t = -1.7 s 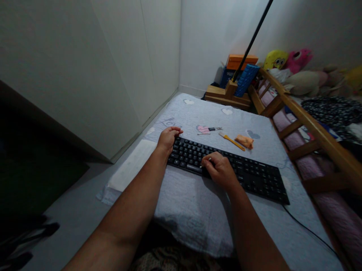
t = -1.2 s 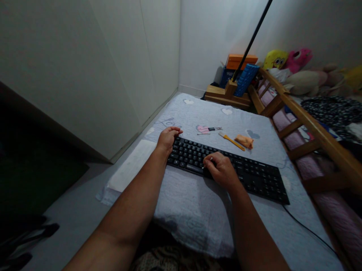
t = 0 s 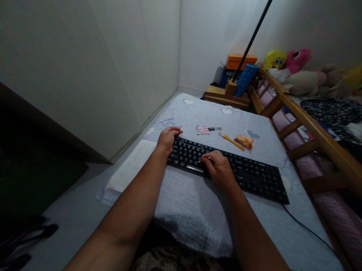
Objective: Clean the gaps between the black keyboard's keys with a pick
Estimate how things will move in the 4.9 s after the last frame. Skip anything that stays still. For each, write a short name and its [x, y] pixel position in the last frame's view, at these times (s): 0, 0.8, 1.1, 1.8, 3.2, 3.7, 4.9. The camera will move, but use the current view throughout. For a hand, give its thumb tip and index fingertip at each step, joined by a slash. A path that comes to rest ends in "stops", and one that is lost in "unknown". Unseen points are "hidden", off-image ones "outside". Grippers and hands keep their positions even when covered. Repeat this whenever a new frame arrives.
thin white-tipped cleaning pick: [205, 159] [205, 159] [207, 159] [209, 159] [210, 161] stops
right hand: [204, 158]/[200, 161] [203, 159]/[199, 161] [205, 158]/[201, 161] [208, 158]/[205, 162] [208, 161]/[205, 164] stops

